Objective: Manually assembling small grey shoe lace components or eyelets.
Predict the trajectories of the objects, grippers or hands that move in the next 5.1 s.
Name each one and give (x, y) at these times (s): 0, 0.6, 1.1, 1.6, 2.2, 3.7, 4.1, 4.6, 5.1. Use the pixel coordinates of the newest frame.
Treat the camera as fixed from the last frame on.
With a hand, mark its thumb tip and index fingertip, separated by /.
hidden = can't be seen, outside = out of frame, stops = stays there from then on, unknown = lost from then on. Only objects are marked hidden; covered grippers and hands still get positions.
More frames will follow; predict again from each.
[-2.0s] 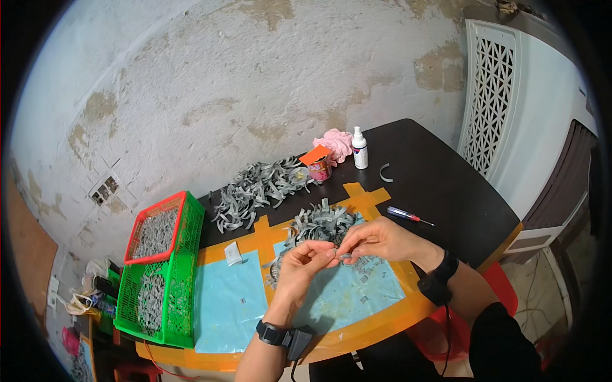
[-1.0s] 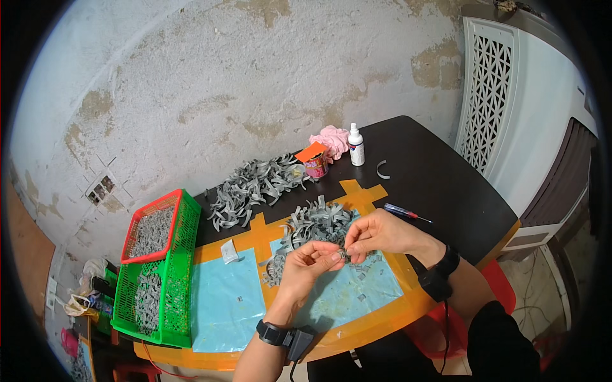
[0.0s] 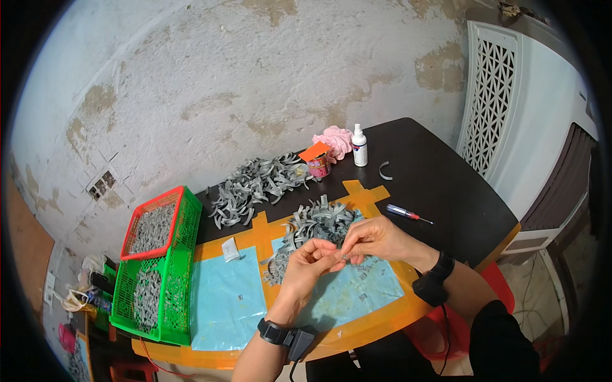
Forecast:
left hand: (339, 252)/(337, 248) (332, 250)/(327, 248) (340, 256)/(337, 246) (341, 257)/(337, 253) (342, 260)/(339, 249) (342, 259)/(338, 243) (340, 254)/(339, 239) (334, 252)/(342, 243) (343, 265)/(343, 254)
right hand: (350, 251)/(348, 252) (351, 256)/(349, 252) (347, 254)/(342, 249) (349, 259)/(347, 253) (354, 248)/(353, 250) (347, 249)/(346, 237) (349, 249)/(350, 234) (353, 250)/(352, 235) (351, 258)/(348, 244)

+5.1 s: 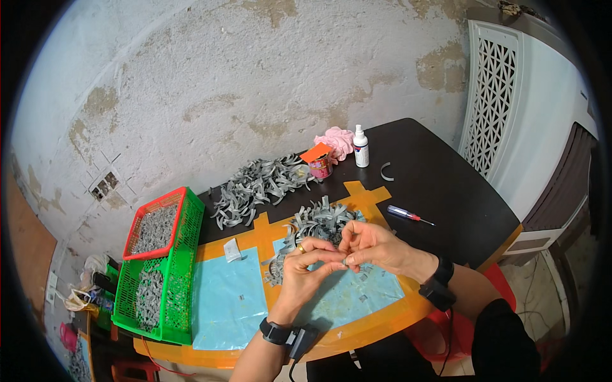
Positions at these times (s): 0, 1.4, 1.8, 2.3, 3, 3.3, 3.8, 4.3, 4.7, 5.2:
small grey strap with buckle: (344, 262) (343, 268) (337, 254) (340, 253) (340, 250) (341, 254) (346, 258) (346, 258) (346, 261) (287, 230)
left hand: (343, 266)/(343, 255) (339, 272)/(340, 268) (336, 259)/(337, 258) (344, 259)/(340, 255) (344, 254)/(339, 253) (342, 258)/(339, 257) (347, 261)/(343, 260) (348, 260)/(345, 260) (347, 262)/(342, 262) (282, 233)/(280, 229)
right hand: (351, 259)/(349, 245) (350, 264)/(351, 251) (346, 260)/(339, 251) (350, 254)/(345, 248) (350, 254)/(351, 248) (349, 255)/(348, 253) (351, 257)/(356, 257) (353, 255)/(359, 255) (354, 257)/(359, 257) (367, 216)/(367, 213)

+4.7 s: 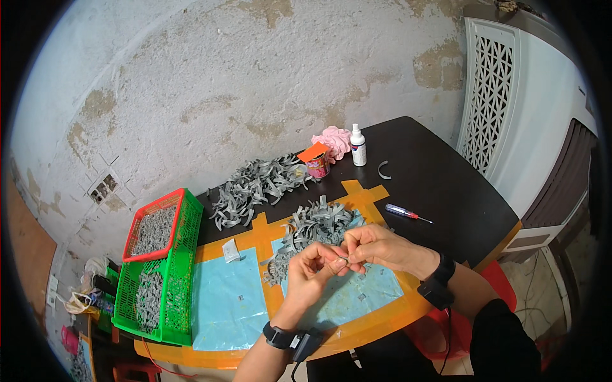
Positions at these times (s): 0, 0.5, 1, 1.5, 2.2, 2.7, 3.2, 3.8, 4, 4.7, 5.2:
small grey strap with buckle: (344, 260) (285, 230) hidden hidden hidden hidden hidden hidden hidden hidden hidden
small grey curved strap: hidden hidden (350, 233) (341, 232) (343, 228) (338, 250) (337, 249) (333, 246) (335, 246) (340, 248) (341, 247)
tiny grey buckle: hidden hidden hidden hidden (340, 260) (334, 251) (332, 248) (330, 245) (333, 246) (338, 247) (339, 246)
left hand: (345, 261)/(340, 261) (280, 233)/(278, 228) (149, 285)/(145, 277) (345, 256)/(343, 249) (338, 264)/(340, 254) (335, 250)/(333, 247) (334, 252)/(336, 242) (328, 249)/(327, 241) (331, 251)/(329, 243) stops
right hand: (353, 255)/(357, 256) (365, 215)/(365, 212) (357, 235)/(355, 234) (349, 230)/(343, 228) (352, 226)/(347, 228) (344, 247)/(341, 246) (343, 248)/(341, 245) (346, 247)/(341, 242) (345, 247)/(339, 240) (350, 242)/(347, 228) (350, 240)/(349, 226)

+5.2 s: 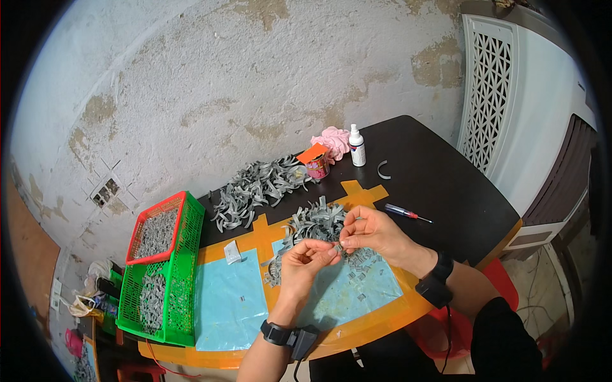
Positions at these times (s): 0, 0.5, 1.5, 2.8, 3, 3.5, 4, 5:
right hand: (348, 241)/(348, 227) (347, 243)/(350, 232) (351, 249)/(345, 243) (347, 254)/(345, 252) (347, 252)/(346, 255) (345, 251)/(342, 251) (344, 247)/(348, 240) (338, 257)/(342, 252)

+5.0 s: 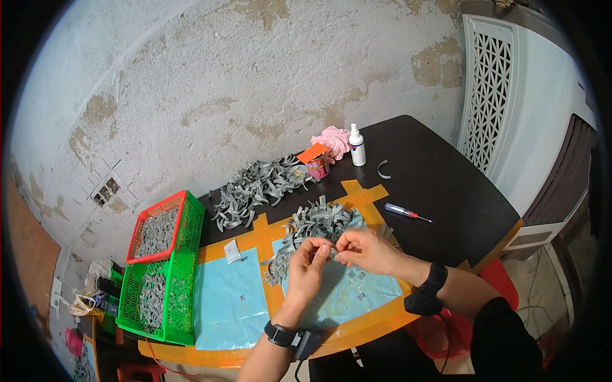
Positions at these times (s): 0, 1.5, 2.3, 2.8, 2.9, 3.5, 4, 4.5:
left hand: (332, 247)/(333, 245) (326, 250)/(324, 231) (335, 253)/(327, 234) (336, 255)/(328, 236) (336, 255)/(328, 237) (338, 261)/(332, 241) (341, 260)/(332, 234) (339, 260)/(337, 247)
right hand: (338, 256)/(342, 251) (348, 247)/(340, 245) (344, 248)/(341, 247) (345, 247)/(344, 246) (346, 248)/(345, 244) (346, 252)/(344, 239) stops

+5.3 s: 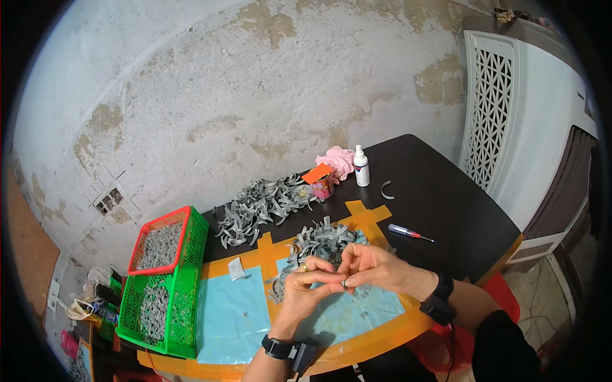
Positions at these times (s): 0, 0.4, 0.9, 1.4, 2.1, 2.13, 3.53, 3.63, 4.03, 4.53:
small grey curved strap: (344, 283) (345, 279) (344, 277) (344, 274) (339, 269) (339, 269) (336, 270) (337, 273) (346, 270) (260, 265)
left hand: (345, 289)/(344, 276) (346, 286)/(344, 273) (347, 283)/(344, 271) (344, 278)/(342, 269) (344, 279)/(339, 269) (343, 277)/(337, 268) (342, 276)/(337, 264) (341, 276)/(338, 266) (344, 271)/(343, 270) (244, 261)/(246, 265)
right hand: (350, 280)/(350, 266) (351, 278)/(350, 266) (351, 275)/(355, 263) (352, 271)/(350, 260) (350, 271)/(352, 258) (350, 271)/(352, 257) (351, 269)/(345, 269) (349, 271)/(344, 270) (352, 268)/(351, 269) (353, 256)/(352, 257)

